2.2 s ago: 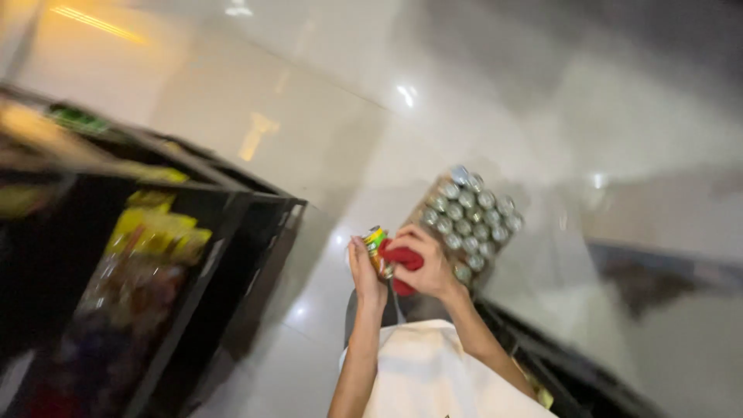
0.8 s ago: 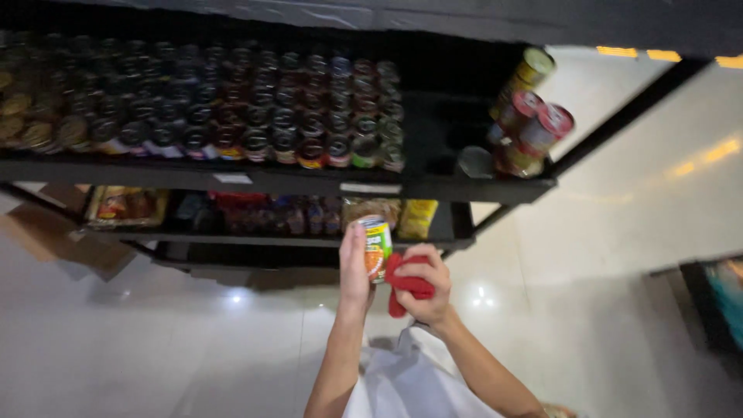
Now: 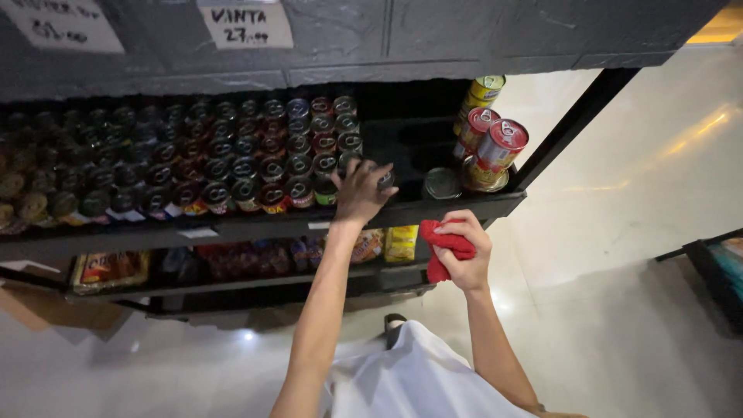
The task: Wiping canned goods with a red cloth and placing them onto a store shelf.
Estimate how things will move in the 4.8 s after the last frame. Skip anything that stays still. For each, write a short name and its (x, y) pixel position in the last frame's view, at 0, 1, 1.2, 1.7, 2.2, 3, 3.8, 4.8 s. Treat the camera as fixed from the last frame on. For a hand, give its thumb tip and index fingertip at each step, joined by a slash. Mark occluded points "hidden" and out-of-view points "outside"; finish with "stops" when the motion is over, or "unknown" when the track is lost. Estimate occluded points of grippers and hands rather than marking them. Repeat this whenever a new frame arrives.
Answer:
red cloth: (445, 246) (602, 364) outside outside outside outside (532, 330) (479, 189)
can with white, green and red label: outside outside outside outside outside outside (484, 309) (391, 149)
left hand: (397, 191)/(388, 167) (459, 256)/(442, 219) (548, 356)/(548, 317) outside outside (630, 414)/outside (485, 290)/(493, 289) (412, 158)/(398, 130)
right hand: (439, 248)/(442, 233) (596, 359)/(606, 346) outside/(699, 417) outside outside outside (524, 338)/(525, 320) (471, 186)/(476, 171)

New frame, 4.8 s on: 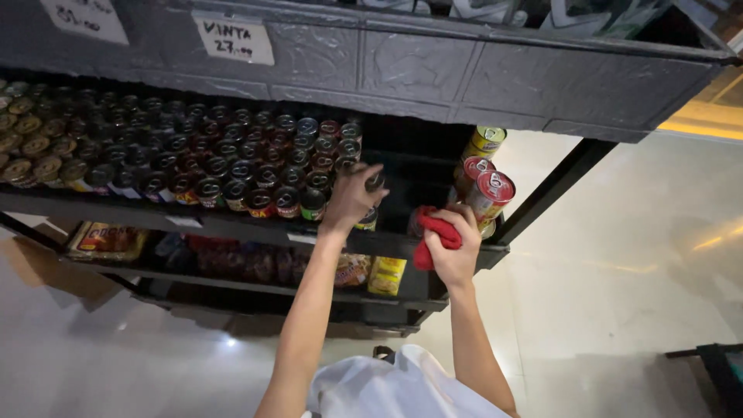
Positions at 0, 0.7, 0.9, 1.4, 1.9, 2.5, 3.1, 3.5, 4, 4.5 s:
red cloth: (435, 235) (456, 346) (495, 401) outside outside outside outside outside (439, 369) (458, 283)
can with white, green and red label: (373, 181) (380, 206) stops
blue-label 555 tuna can: outside outside outside outside outside outside outside (505, 399) (415, 330) (407, 276)
left hand: (387, 193)/(379, 165) (417, 275)/(410, 248) (479, 367)/(484, 340) outside outside outside outside (504, 376)/(513, 389) (410, 316)/(416, 309) (418, 302)/(405, 261)
right hand: (429, 230)/(435, 216) (452, 339)/(458, 326) (491, 392)/(503, 380) outside outside outside outside outside (432, 377)/(433, 358) (454, 278)/(457, 260)

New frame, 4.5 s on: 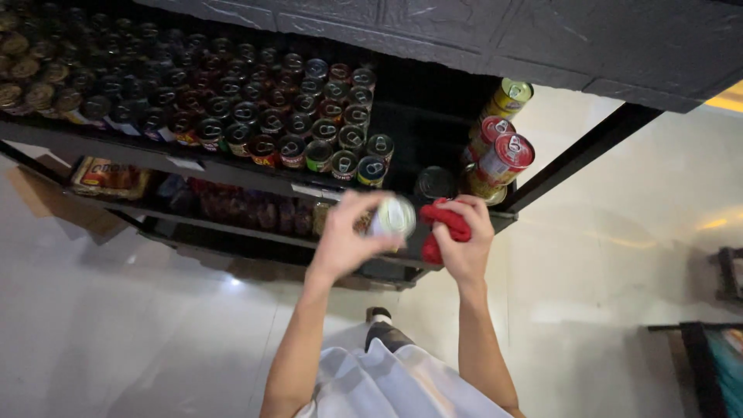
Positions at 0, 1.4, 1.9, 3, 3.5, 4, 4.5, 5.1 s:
red cloth: (443, 229) (467, 261) (498, 389) outside outside outside outside (493, 389)
blue-label 555 tuna can: (391, 218) (389, 146) stops
small red-label can: outside outside outside outside outside outside outside (466, 361)
left hand: (400, 244)/(389, 201) (426, 154)/(415, 135) (483, 324)/(492, 303) outside outside outside outside (463, 341)/(477, 347)
right hand: (440, 223)/(445, 206) (461, 254)/(469, 239) (496, 380)/(507, 368) outside outside outside outside (481, 400)/(495, 388)

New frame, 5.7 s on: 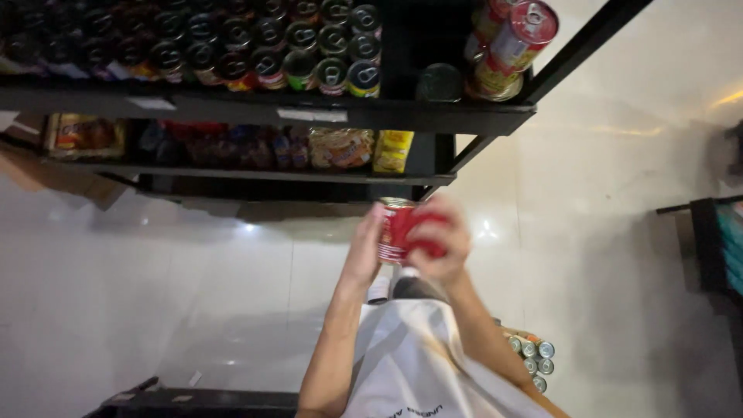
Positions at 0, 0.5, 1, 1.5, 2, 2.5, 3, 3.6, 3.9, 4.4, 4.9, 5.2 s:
red cloth: (426, 233) (426, 189) (485, 114) (483, 113) (510, 191) (578, 287) (656, 404) outside outside (601, 345) (520, 293) (480, 234)
small red-label can: (395, 230) (377, 167) outside outside outside stops
blue-label 555 tuna can: (517, 344) (517, 344) (517, 344) (517, 344) (517, 344) (517, 344) (517, 344) (518, 340) (526, 333) (546, 311) (487, 254) (441, 248)
left hand: (369, 208)/(394, 204) (390, 189)/(374, 146) outside outside (413, 42)/(408, 29) (466, 119)/(468, 100) (580, 318)/(587, 312) (509, 345)/(528, 329) (524, 342)/(530, 324) (552, 303)/(546, 296) (486, 243)/(486, 246) (435, 230)/(444, 220)
right hand: (411, 246)/(414, 231) (435, 201)/(420, 185) (490, 123)/(480, 103) (489, 121)/(477, 101) (513, 198)/(506, 179) (575, 293)/(581, 273) (654, 409)/(669, 396) outside outside (586, 351)/(604, 338) (509, 306)/(517, 294) (474, 249)/(482, 231)

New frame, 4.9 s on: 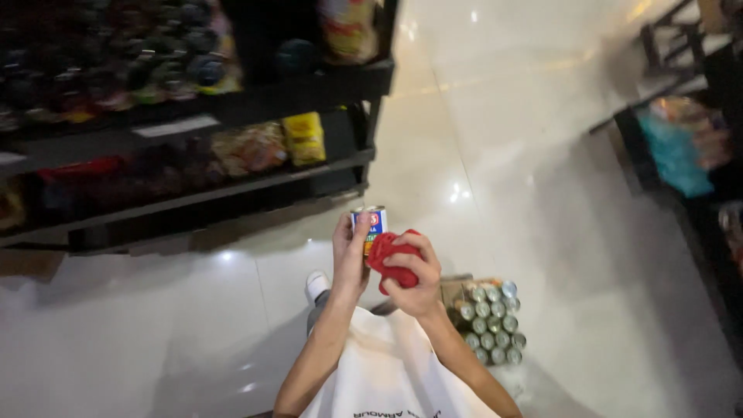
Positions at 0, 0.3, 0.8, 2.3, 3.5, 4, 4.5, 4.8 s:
red cloth: (396, 260) (331, 216) (175, 225) (263, 62) (430, 265) (518, 354) (504, 363) (503, 362)
blue-label 555 tuna can: (369, 230) (307, 239) (139, 250) outside hidden hidden hidden hidden
left hand: (364, 220)/(370, 222) (301, 222)/(313, 210) (186, 260)/(153, 219) outside (385, 241)/(392, 228) (480, 302)/(488, 286) (483, 317)/(491, 296) (473, 317)/(479, 301)
right hand: (391, 275)/(390, 262) (333, 231)/(329, 213) (171, 235)/(158, 215) (257, 59)/(252, 35) (432, 261)/(440, 250) (527, 351)/(532, 349) (510, 361)/(513, 360) (509, 358)/(512, 357)

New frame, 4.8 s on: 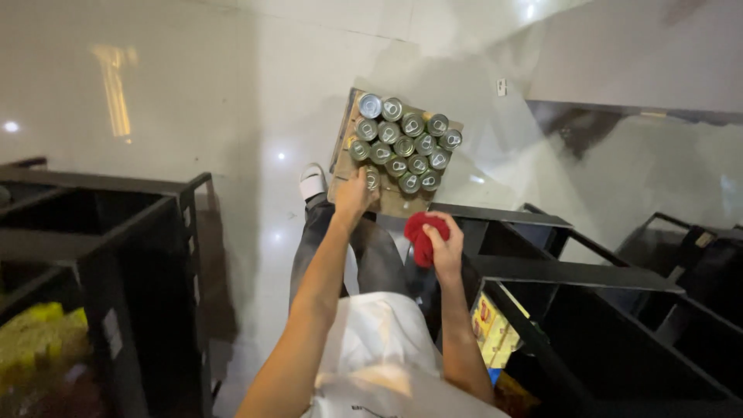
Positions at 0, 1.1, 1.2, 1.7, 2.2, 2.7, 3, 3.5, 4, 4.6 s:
red cloth: (425, 236) outside outside outside outside outside outside outside outside (237, 412)
can with yellow and green label: (369, 180) outside outside outside outside outside outside outside outside outside
left hand: (376, 192)/(362, 170) outside outside outside outside outside outside outside outside (168, 417)/(170, 405)
right hand: (426, 225)/(428, 216) outside outside outside outside outside outside outside outside (237, 404)/(215, 409)

